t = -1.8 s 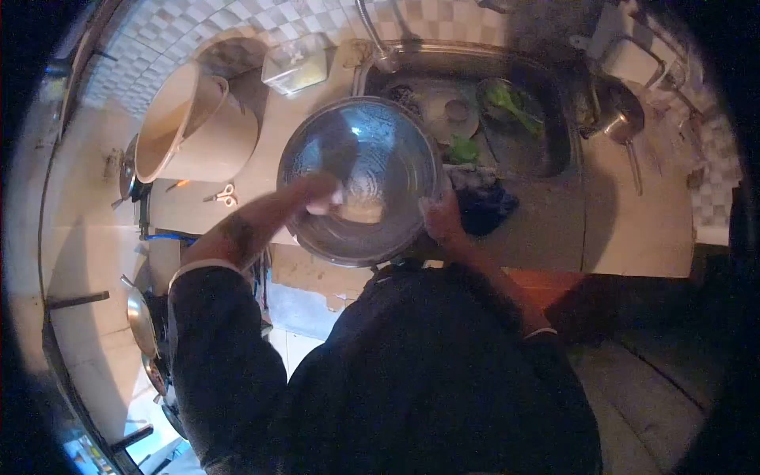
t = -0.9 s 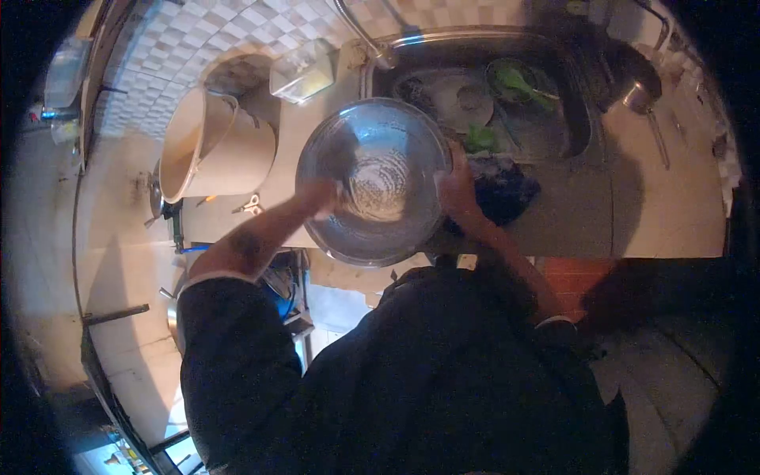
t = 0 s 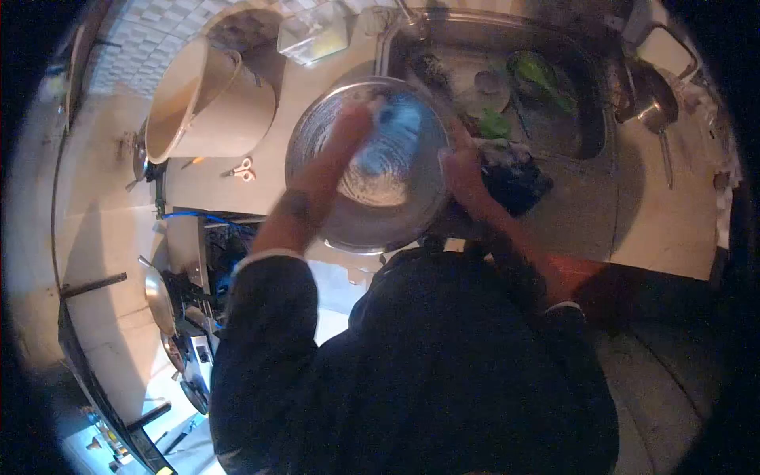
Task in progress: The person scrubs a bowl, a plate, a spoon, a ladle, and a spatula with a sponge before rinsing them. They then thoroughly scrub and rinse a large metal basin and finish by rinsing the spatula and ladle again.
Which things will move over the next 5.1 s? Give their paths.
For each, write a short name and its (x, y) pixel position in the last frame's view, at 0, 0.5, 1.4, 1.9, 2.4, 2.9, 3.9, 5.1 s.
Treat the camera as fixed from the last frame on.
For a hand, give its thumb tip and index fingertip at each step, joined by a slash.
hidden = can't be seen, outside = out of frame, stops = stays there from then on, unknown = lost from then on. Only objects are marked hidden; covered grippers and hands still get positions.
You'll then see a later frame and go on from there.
large metal basin: (369, 165) (367, 167) (361, 173) (365, 175) (360, 175) (366, 171) (374, 133) (351, 147)
dark mesh scouring sponge: (379, 109) (368, 116) (381, 123) (342, 168) (408, 145) (371, 100) (320, 108) (435, 62)
left hand: (376, 119)/(376, 109) (368, 128)/(366, 122) (372, 141)/(374, 129) (352, 184)/(351, 177) (415, 149)/(409, 137) (363, 122)/(376, 111) (307, 109)/(335, 98) (428, 57)/(425, 57)
right hand: (445, 149)/(448, 116) (437, 144)/(437, 115) (423, 143)/(425, 117) (428, 144)/(431, 119) (426, 144)/(428, 118) (433, 152)/(433, 112) (448, 111)/(451, 96) (557, 96)/(558, 80)

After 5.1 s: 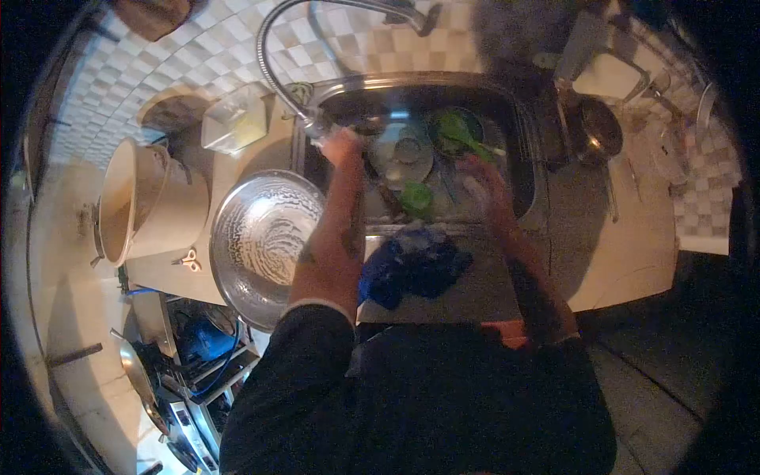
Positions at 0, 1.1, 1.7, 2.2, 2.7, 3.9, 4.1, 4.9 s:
dark mesh scouring sponge: (353, 139) (359, 157) (360, 135) (479, 30) (418, 127) (345, 157) (361, 153) hidden
left hand: (345, 135)/(342, 134) (351, 144)/(338, 142) (361, 131)/(359, 131) (485, 60)/(483, 53) (405, 123)/(408, 114) (358, 144)/(344, 142) (390, 158)/(382, 154) (531, 130)/(528, 132)
right hand: (468, 178)/(469, 158) (548, 228)/(541, 227) (473, 216)/(468, 216) (510, 234)/(507, 233) (518, 233)/(512, 232) (334, 116)/(342, 121) (379, 115)/(381, 115) (421, 192)/(416, 181)

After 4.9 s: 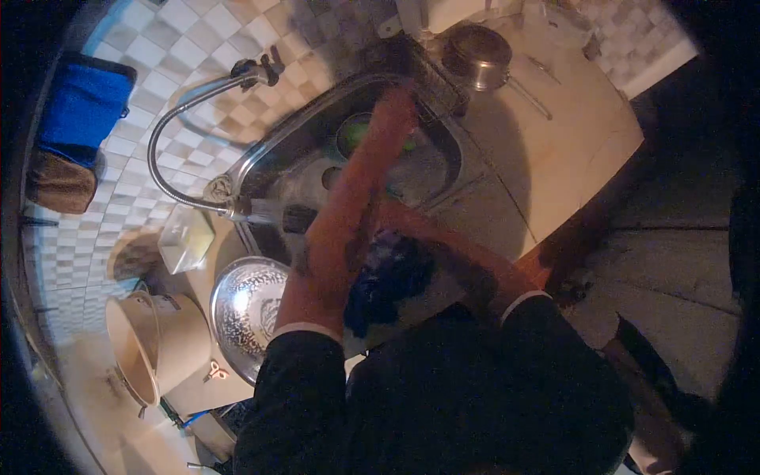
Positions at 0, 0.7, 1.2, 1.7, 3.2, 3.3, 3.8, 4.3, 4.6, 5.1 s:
large metal basin: (253, 315) (271, 330) (266, 297) (273, 210) (245, 247) (222, 250) (224, 236) (298, 192) (298, 177) (299, 175)
flexible metal faucet: (157, 128) (173, 182) (167, 181) (154, 172) stops
left hand: (410, 99)/(411, 101) (220, 284)/(212, 274) (230, 332)/(224, 322) (234, 234)/(233, 230) (230, 285)/(200, 263) (229, 297)/(185, 278) (228, 306)/(197, 296) (227, 210)/(231, 195) (282, 223)/(289, 205) (332, 238)/(334, 221)
right hand: (353, 212)/(347, 204) (257, 222)/(262, 223) (246, 197)/(245, 211) (344, 217)/(334, 199) (329, 238)/(322, 227) (298, 239)/(292, 231) (288, 206)/(278, 200) (365, 236)/(352, 212) (350, 228)/(370, 196) (343, 231)/(353, 199)

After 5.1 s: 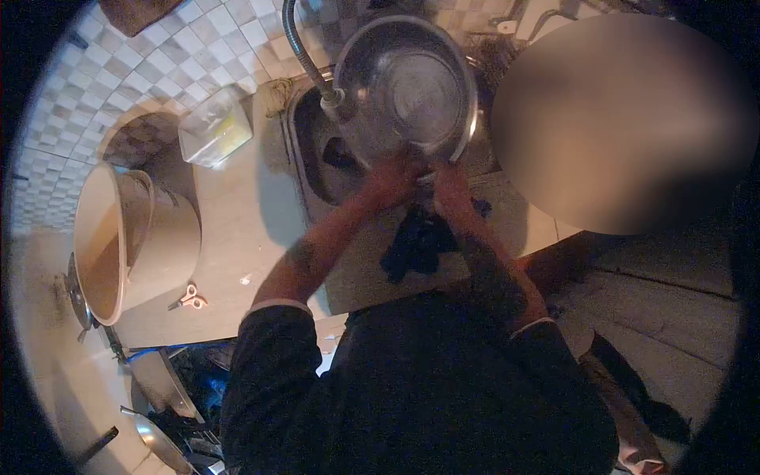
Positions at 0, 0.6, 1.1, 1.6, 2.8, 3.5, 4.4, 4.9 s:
large metal basin: (404, 97) (407, 162) (311, 137) (354, 108) (408, 107) (421, 136) (284, 138) (341, 118)
left hand: (409, 168)/(410, 155) (327, 146)/(328, 139) (297, 167)/(268, 126) (301, 166)/(293, 158) (418, 191)/(414, 165) (368, 157)/(360, 148) (326, 208)/(295, 190) (290, 179)/(276, 174)
right hand: (433, 161)/(448, 139) (480, 166)/(474, 161) (363, 147)/(356, 133) (416, 84)/(423, 58) (424, 186)/(422, 168) (435, 204)/(445, 180) (309, 141)/(306, 132) (408, 102)/(409, 97)

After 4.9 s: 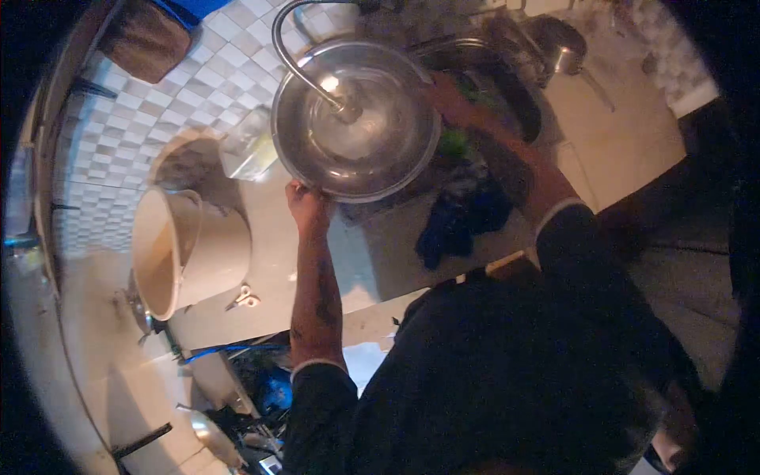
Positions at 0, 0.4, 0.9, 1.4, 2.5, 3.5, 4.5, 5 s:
large metal basin: (356, 120) (409, 88) (427, 131) (443, 105) (451, 101) (424, 109) (421, 126) (427, 114)
left hand: (320, 181)/(307, 178) (412, 150)/(397, 144) (358, 152)/(355, 151) (427, 165)/(424, 165) (398, 145)/(400, 145) (419, 168)/(400, 161) (410, 145)/(404, 130) (365, 156)/(355, 145)
right hand: (416, 94)/(418, 89) (456, 94)/(463, 91) (494, 84)/(488, 72) (467, 177)/(465, 161) (511, 134)/(502, 132) (447, 178)/(448, 158) (467, 180)/(467, 156) (479, 152)/(477, 142)

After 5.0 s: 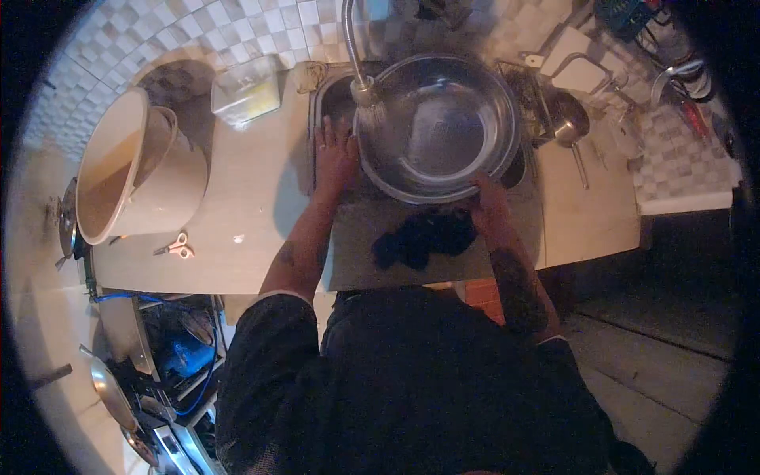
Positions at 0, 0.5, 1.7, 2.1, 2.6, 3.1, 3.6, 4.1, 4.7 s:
large metal basin: (437, 128) (447, 135) (454, 134) (447, 143) (411, 149) (325, 116) (282, 104) (362, 119) (437, 137)
left hand: (359, 143)/(354, 129) (384, 176)/(381, 156) (379, 138)/(372, 146) (425, 199)/(422, 181) (336, 139)/(333, 126) (320, 133)/(307, 127) (297, 105)/(282, 102) (295, 161)/(288, 157) (358, 124)/(359, 113)
right hand: (470, 180)/(469, 170) (479, 180)/(478, 170) (473, 198)/(475, 186) (467, 205)/(482, 183) (452, 199)/(452, 184) (374, 125)/(370, 114) (339, 110)/(331, 105) (422, 107)/(416, 101) (517, 132)/(512, 127)

